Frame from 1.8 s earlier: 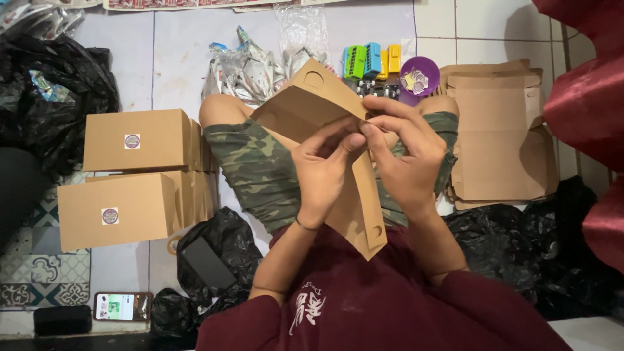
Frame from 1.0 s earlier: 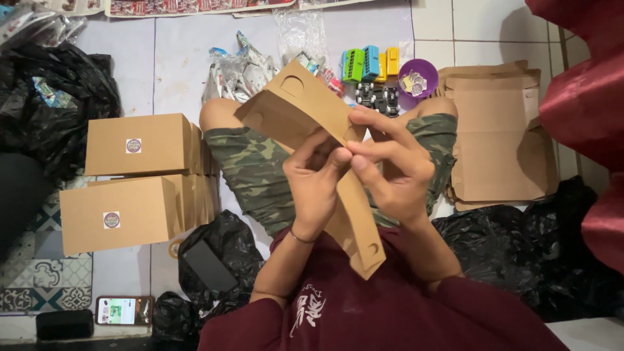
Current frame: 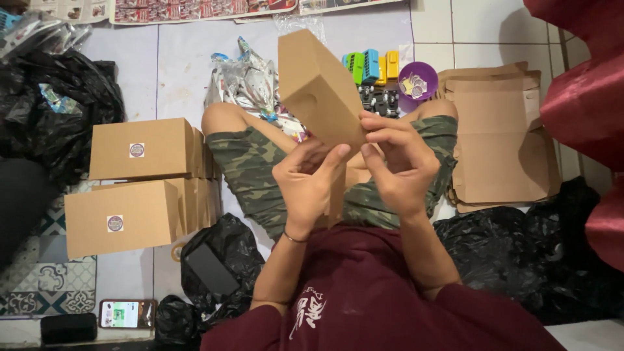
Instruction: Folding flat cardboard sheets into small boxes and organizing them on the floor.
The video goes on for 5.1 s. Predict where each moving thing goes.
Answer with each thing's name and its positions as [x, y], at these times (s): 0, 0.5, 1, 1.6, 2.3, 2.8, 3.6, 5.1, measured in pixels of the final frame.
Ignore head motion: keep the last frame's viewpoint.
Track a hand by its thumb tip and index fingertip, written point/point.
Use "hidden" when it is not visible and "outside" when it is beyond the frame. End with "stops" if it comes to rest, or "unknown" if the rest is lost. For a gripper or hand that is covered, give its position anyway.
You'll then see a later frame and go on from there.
brown cardboard folding box: [322, 112] [340, 91] [358, 90] [328, 143] [299, 125] [299, 127] [303, 126] [306, 143]
left hand: [343, 146]/[333, 140] [334, 155]/[346, 163] [345, 174]/[354, 156] [323, 138]/[334, 117] [317, 116]/[320, 113] [314, 115]/[322, 120] [353, 155]/[332, 111] [375, 171]/[350, 127]
right hand: [361, 143]/[368, 136] [446, 144]/[413, 77] [364, 175]/[415, 87] [349, 177]/[371, 118] [341, 193]/[335, 172] [351, 183]/[345, 185] [355, 155]/[373, 143] [373, 149]/[373, 149]

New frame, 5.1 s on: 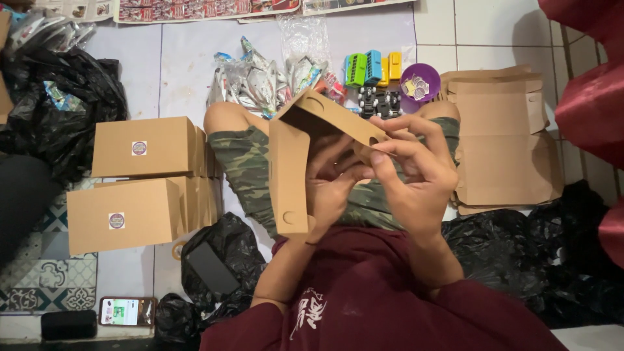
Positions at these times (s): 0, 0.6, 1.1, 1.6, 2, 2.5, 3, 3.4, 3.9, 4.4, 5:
brown cardboard folding box: [307, 141] [305, 151] [307, 155] [297, 156] [296, 154] [296, 153] [292, 156] [301, 114] [303, 114] [303, 145] [320, 133]
left hand: [376, 171]/[352, 126] [374, 173]/[347, 134] [378, 165]/[369, 146] [356, 165]/[346, 136] [358, 164]/[357, 140] [352, 156]/[341, 131] [338, 157]/[327, 136] [344, 140]/[342, 143] [349, 144]/[328, 130] [330, 133]/[338, 124] [359, 166]/[365, 135]
right hand: [375, 148]/[374, 148] [374, 151]/[375, 151] [362, 162]/[372, 157] [366, 159]/[371, 150] [364, 160]/[370, 153] [365, 156]/[362, 148] [335, 186]/[346, 174] [333, 169]/[368, 115] [345, 173]/[352, 122] [361, 144]/[358, 127] [340, 148]/[352, 121]

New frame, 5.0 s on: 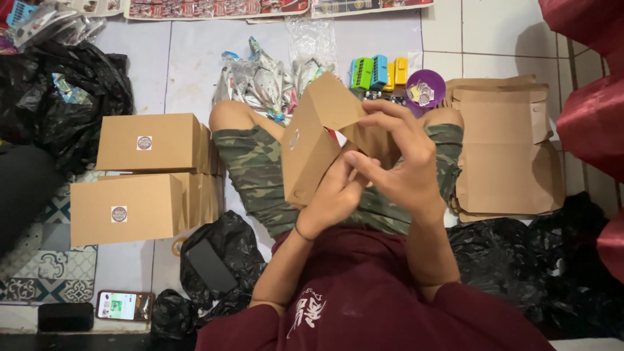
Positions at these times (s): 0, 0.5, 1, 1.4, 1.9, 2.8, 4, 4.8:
brown cardboard folding box: [327, 132] [306, 136] [300, 149] [303, 157] [295, 162] [292, 173] [311, 155] [319, 145]
left hand: [364, 166]/[371, 136] [331, 146]/[317, 135] [336, 145]/[312, 125] [352, 151]/[320, 129] [304, 160]/[326, 141] [278, 157]/[296, 137] [348, 148]/[342, 119] [352, 151]/[337, 138]
right hand: [347, 147]/[361, 121] [344, 155]/[343, 142] [369, 157]/[366, 156] [374, 143]/[371, 140] [366, 150]/[361, 143] [355, 168]/[357, 156] [345, 159]/[348, 127] [363, 136]/[356, 124]

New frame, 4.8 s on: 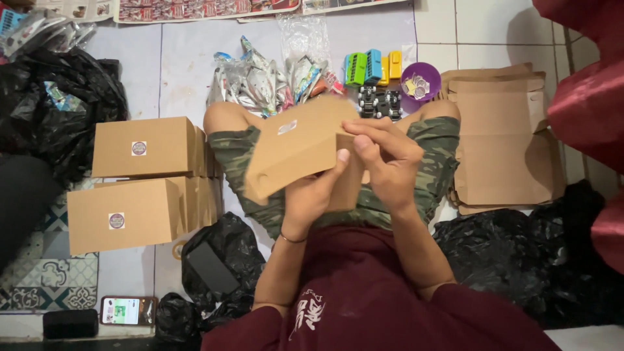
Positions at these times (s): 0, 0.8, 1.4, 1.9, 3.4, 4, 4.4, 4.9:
brown cardboard folding box: [310, 146] [318, 152] [299, 128] [313, 139] [310, 148] [302, 144] [313, 162] [318, 158]
left hand: [344, 150]/[329, 138] [315, 138]/[317, 139] [336, 144]/[334, 150] [350, 150]/[349, 137] [335, 134]/[327, 121] [330, 136]/[320, 123] [321, 134]/[315, 127] [311, 139]/[318, 125]
right hand: [354, 136]/[347, 124] [363, 144]/[363, 136] [318, 136]/[341, 116] [332, 133]/[356, 112] [351, 124]/[348, 118] [334, 135]/[337, 124] [330, 141]/[334, 134] [319, 136]/[323, 131]

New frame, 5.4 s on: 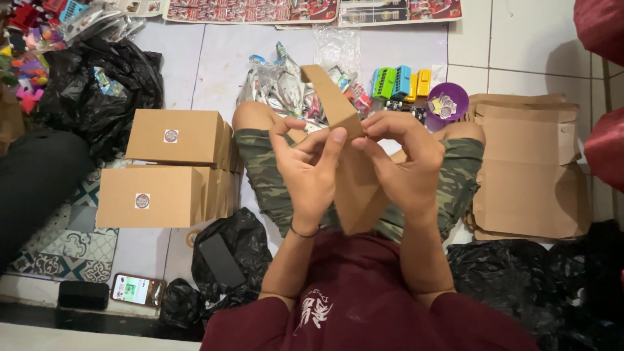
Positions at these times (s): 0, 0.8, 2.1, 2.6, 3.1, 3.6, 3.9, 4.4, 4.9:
brown cardboard folding box: [353, 151] [345, 122] [368, 123] [394, 136] [380, 131] [383, 129] [377, 137] [372, 122] [362, 168]
left hand: [341, 131]/[305, 121] [346, 137]/[338, 123] [276, 143]/[292, 153] [304, 130]/[305, 118] [350, 144]/[354, 125] [352, 154]/[373, 147] [353, 155]/[374, 150] [355, 153]/[372, 141] [365, 165]/[370, 134]
right hand: [352, 136]/[370, 130] [357, 127]/[364, 115] [417, 112]/[447, 66] [383, 145]/[417, 118] [363, 152]/[372, 151] [373, 160]/[378, 164] [373, 160]/[376, 164] [370, 155]/[370, 160] [376, 143]/[367, 146]

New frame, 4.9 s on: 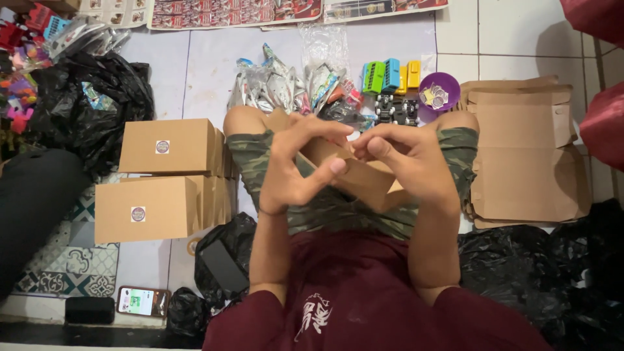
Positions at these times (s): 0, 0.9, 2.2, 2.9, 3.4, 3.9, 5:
brown cardboard folding box: [349, 168] [357, 168] [395, 142] [430, 104] [427, 168] [414, 171] [392, 176]
left hand: [350, 165]/[353, 133] [372, 137]/[375, 92] [373, 137]/[379, 117] [363, 27]/[374, 38] [373, 128]/[359, 128] [364, 145]/[359, 148] [358, 165]/[350, 158]
right hand: [362, 141]/[354, 144] [373, 131]/[363, 127] [352, 128]/[358, 122] [477, 93]/[458, 99] [456, 137]/[454, 136] [457, 173]/[468, 158] [431, 172]/[455, 147]

